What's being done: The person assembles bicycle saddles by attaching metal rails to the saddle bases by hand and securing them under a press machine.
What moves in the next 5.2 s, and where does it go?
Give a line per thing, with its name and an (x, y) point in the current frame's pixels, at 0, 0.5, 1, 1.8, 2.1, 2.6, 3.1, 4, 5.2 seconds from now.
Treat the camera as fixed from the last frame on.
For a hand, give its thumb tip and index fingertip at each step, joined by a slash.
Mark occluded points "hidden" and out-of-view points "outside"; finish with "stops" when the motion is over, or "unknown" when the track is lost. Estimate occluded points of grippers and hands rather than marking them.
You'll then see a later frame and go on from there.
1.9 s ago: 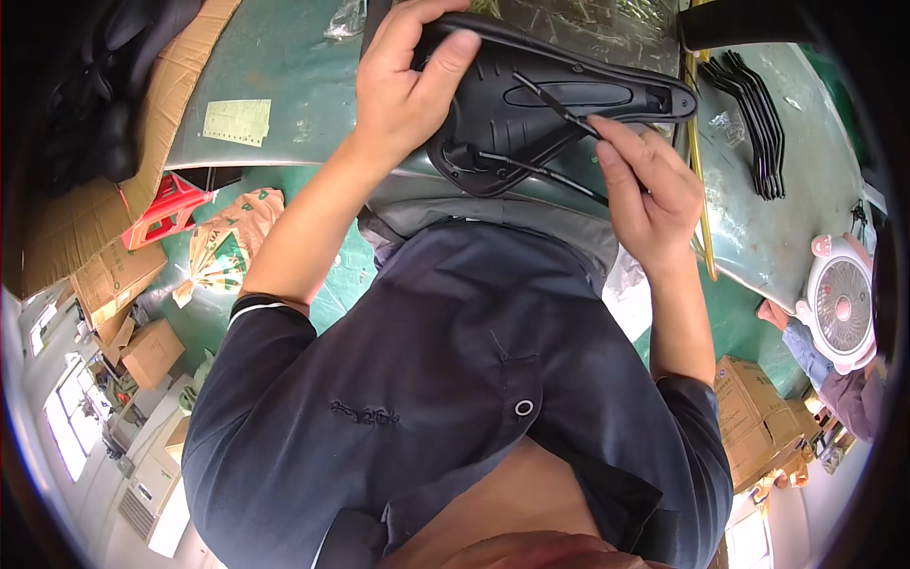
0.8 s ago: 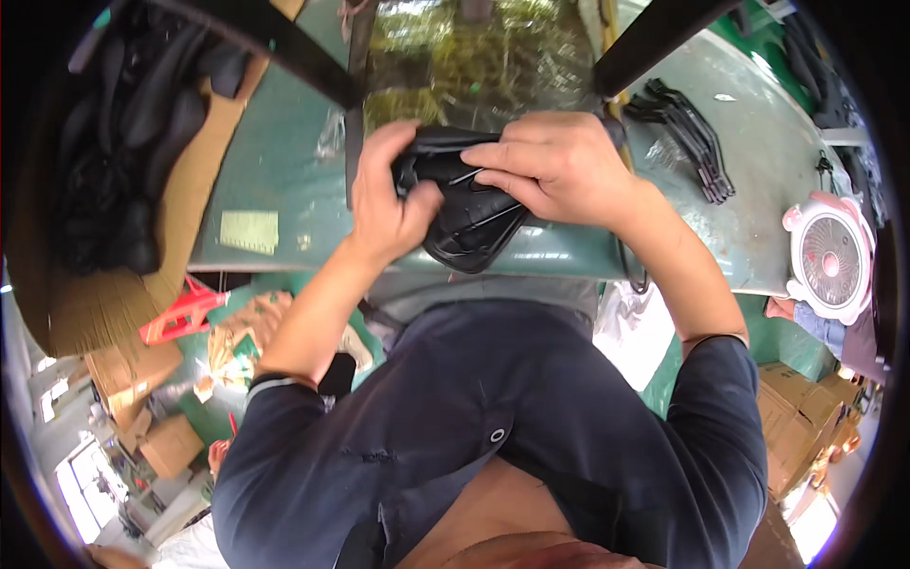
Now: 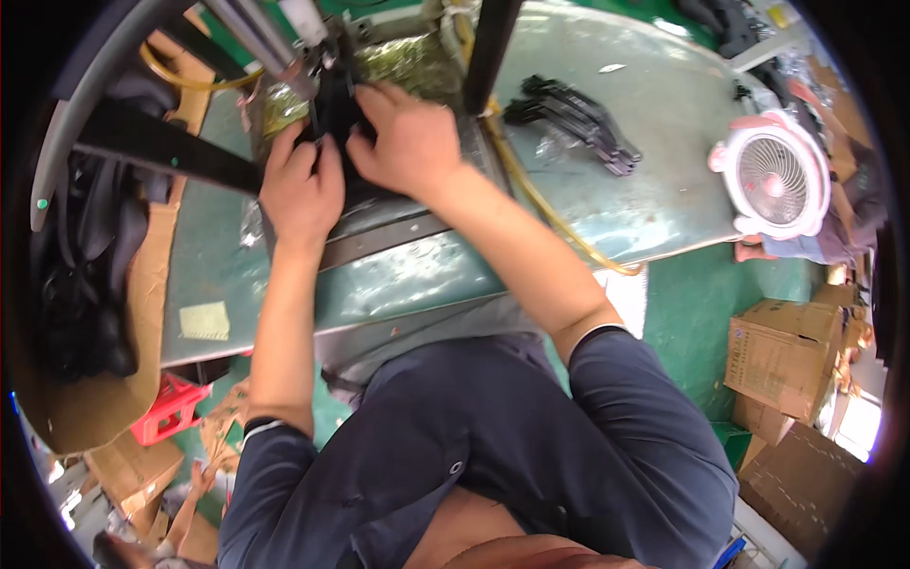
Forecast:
black bicycle saddle: (344, 135) (363, 156) (629, 80) hidden hidden hidden hidden hidden hidden
black metal saddle rail: (338, 107) (359, 131) hidden hidden hidden hidden hidden hidden hidden
black bicycle saddle: hidden hidden (129, 190) (156, 254) (271, 300) (312, 287) (327, 279) (335, 211) (363, 256)
black metal saddle rail: hidden hidden hidden hidden hidden (534, 172) (400, 268) (357, 200) (364, 257)
left hand: (330, 139)/(320, 148) (331, 164)/(305, 136) (246, 206)/(250, 195) (148, 273)/(144, 270) (259, 349)/(247, 306) (310, 250)/(262, 218) (277, 232)/(294, 212) (336, 217)/(314, 201) (342, 248)/(322, 249)
right hand: (357, 131)/(370, 96) (399, 141)/(414, 77) (583, 125)/(589, 124) (626, 155)/(620, 113) (639, 164)/(650, 139) (534, 223)/(548, 155) (417, 256)/(398, 243) (378, 179)/(394, 117) (343, 262)/(335, 205)

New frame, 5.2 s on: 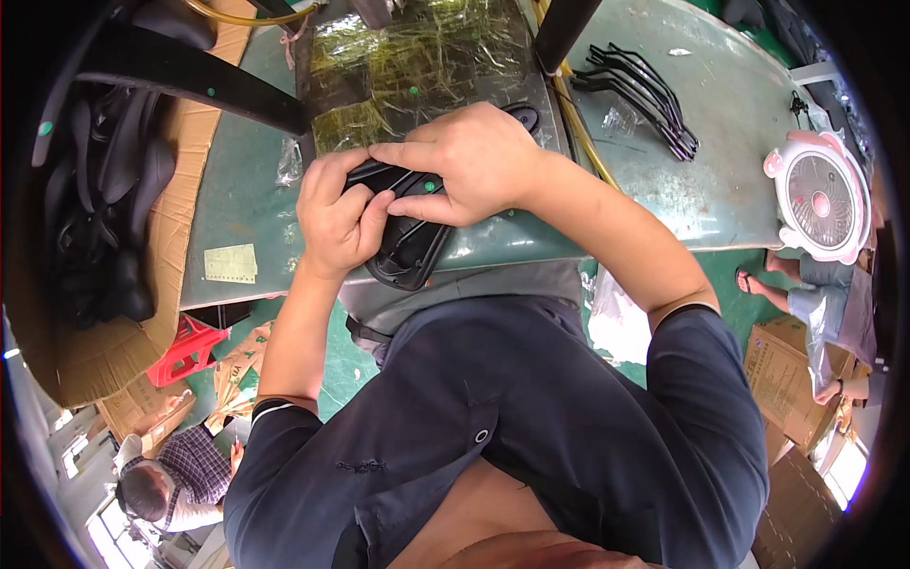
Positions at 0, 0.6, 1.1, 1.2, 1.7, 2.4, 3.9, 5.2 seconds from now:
black bicycle saddle: (427, 199) (391, 76) (437, 88) (438, 83) (673, 88) hidden hidden hidden
black metal saddle rail: (415, 203) (392, 51) hidden hidden hidden hidden hidden hidden
black bicycle saddle: hidden hidden hidden hidden hidden (140, 174) (330, 225) (443, 184)
left hand: (391, 192)/(368, 192) (380, 84)/(370, 94) (424, 93)/(375, 67) (419, 96)/(380, 66) (330, 129)/(339, 122) (128, 181)/(118, 203) (272, 229)/(261, 204) (345, 145)/(368, 132)
right hand: (393, 207)/(387, 145) (424, 84)/(417, 43) (458, 53)/(477, 20) (483, 47)/(489, 16) (625, 78)/(636, 50) (665, 124)/(684, 100) (680, 106)/(684, 84) (465, 186)/(454, 172)

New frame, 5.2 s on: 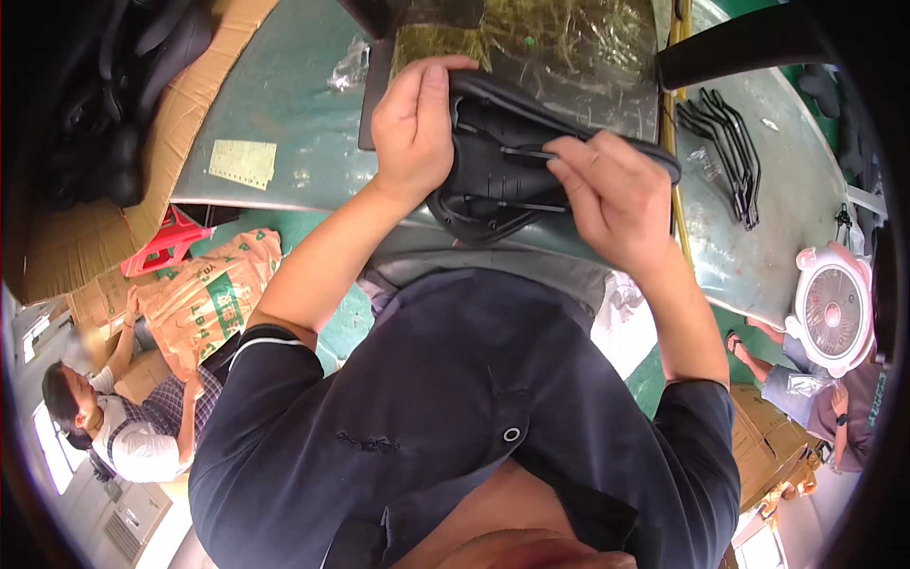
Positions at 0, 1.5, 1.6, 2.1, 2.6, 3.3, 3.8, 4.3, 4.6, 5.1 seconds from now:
black bicycle saddle: (529, 154) (549, 43) (561, 51) (765, 168) hidden hidden hidden hidden hidden hidden
black metal saddle rail: (537, 179) (544, 26) (557, 32) hidden hidden hidden hidden hidden hidden hidden
black bicycle saddle: hidden hidden hidden hidden hidden hidden hidden hidden (274, 155) (504, 143)
black metal saddle rail: hidden hidden hidden hidden hidden hidden hidden (794, 186) (793, 244) (657, 221)
large cardboard box of saddles: (107, 135) (107, 135) (107, 135) (107, 135) (107, 135) (143, 122) (184, 57) stops
left hand: (436, 69)/(463, 65) (523, 55)/(492, 3) (517, 57)/(495, 9) (272, 149)/(288, 102) (167, 191)/(159, 182) (224, 216)/(210, 195) (168, 187)/(151, 182) (86, 106)/(88, 111) (213, 212)/(210, 158) (414, 99)/(445, 60)
right hand: (556, 167)/(554, 149) (612, 49)/(633, 21) (633, 77)/(649, 41) (689, 169)/(724, 158) (736, 101)/(754, 98) (730, 128)/(742, 125) (745, 157)/(759, 154) (803, 202)/(797, 208) (799, 261)/(795, 243) (693, 223)/(690, 201)

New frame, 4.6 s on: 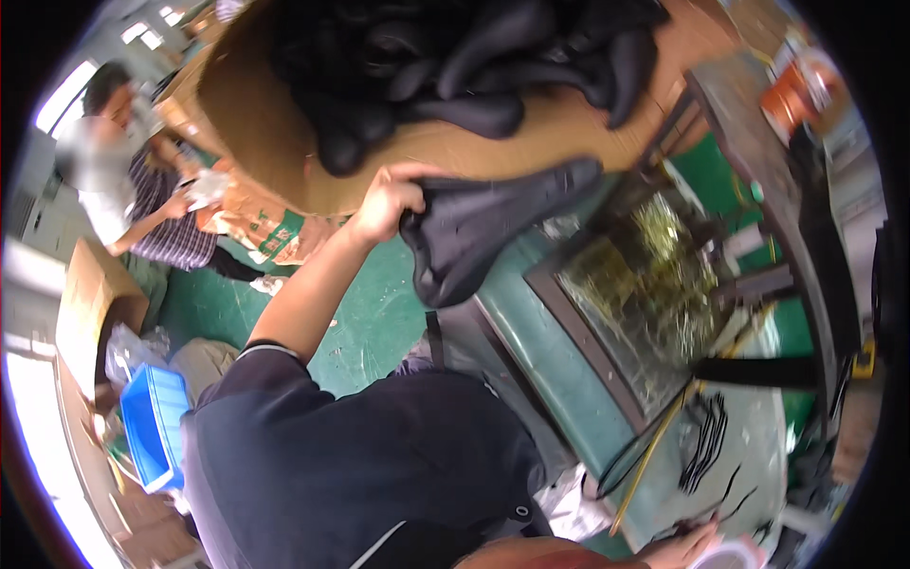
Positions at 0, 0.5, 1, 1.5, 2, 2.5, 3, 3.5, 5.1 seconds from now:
black bicycle saddle: (483, 225) (583, 345) (583, 362) (592, 366) (597, 361) (587, 360) (619, 377) (635, 340) hidden
black metal saddle rail: (711, 512) (640, 441) (598, 400) (593, 383) (596, 374) (597, 366) (628, 346) (656, 326) hidden
left hand: (416, 203)/(450, 175) (571, 280)/(603, 276) (585, 304)/(603, 276) (599, 290)/(612, 287) (604, 280)/(610, 285) (606, 301)/(614, 301) (625, 363)/(625, 345) (638, 330)/(622, 324) unknown
right hand: (710, 523)/(713, 513) (659, 454)/(664, 442) (613, 413)/(615, 411) (610, 387)/(617, 376) (608, 369)/(614, 362) (616, 362)/(617, 355) (660, 366)/(685, 351) (644, 355)/(671, 334) (803, 497)/(818, 489)

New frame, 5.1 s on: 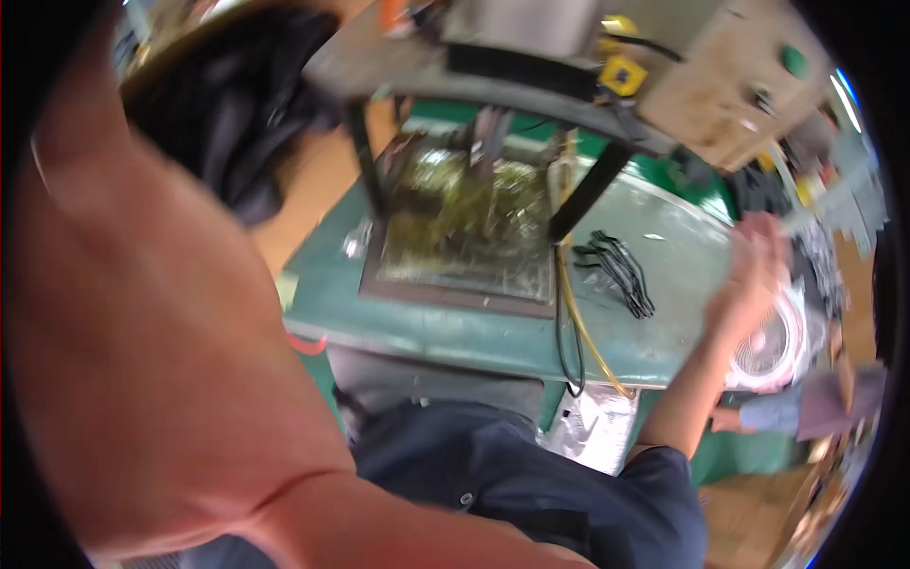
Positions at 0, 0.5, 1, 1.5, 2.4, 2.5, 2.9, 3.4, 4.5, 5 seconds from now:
black bicycle saddle: (231, 143) (231, 143) (231, 143) (234, 127) (408, 283) (411, 284) (484, 293) (482, 294) (497, 248) (496, 216)
black metal saddle rail: hidden hidden hidden hidden (701, 269) (710, 270) (508, 329) (480, 317) (494, 250) (494, 202)

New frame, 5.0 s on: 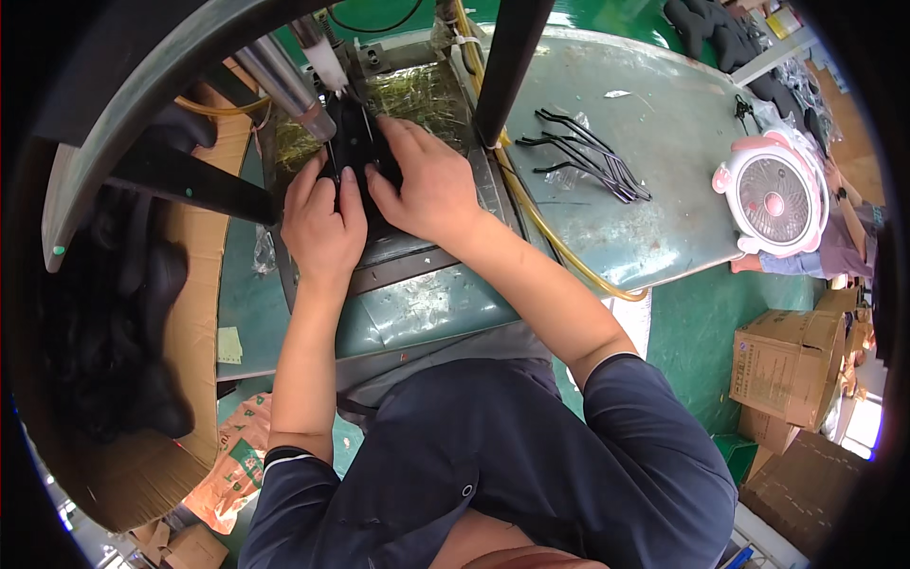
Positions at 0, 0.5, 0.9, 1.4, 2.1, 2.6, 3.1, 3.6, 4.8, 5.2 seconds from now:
black bicycle saddle: (355, 164) (376, 216) (628, 94) (627, 63) (623, 27) (623, 27) (623, 27) hidden hidden hidden
black metal saddle rail: (351, 142) (384, 191) hidden hidden hidden hidden hidden hidden hidden hidden
black bicycle saddle: (149, 398) (149, 398) (149, 398) (149, 398) (171, 385) (365, 307) (377, 276) (386, 281) (381, 183) (367, 145)
black metal saddle rail: hidden hidden hidden (584, 157) (649, 166) (508, 259) (407, 291) (388, 298) (372, 153) (355, 123)
left hand: (344, 176)/(333, 184) (359, 215)/(348, 201) (228, 234)/(204, 227) (151, 416)/(145, 444) (183, 367)/(163, 382) (340, 275)/(313, 242) (301, 253)/(310, 237) (295, 254)/(314, 237) (366, 198)/(352, 208) (346, 166)/(334, 180)
right hand: (368, 175)/(386, 119) (450, 204)/(440, 142) (595, 124)/(602, 123) (595, 168)/(614, 134) (635, 199)/(655, 169) (517, 272)/(518, 229) (425, 278)/(413, 263) (396, 287)/(385, 275) (401, 204)/(398, 157) (375, 169)/(379, 125)

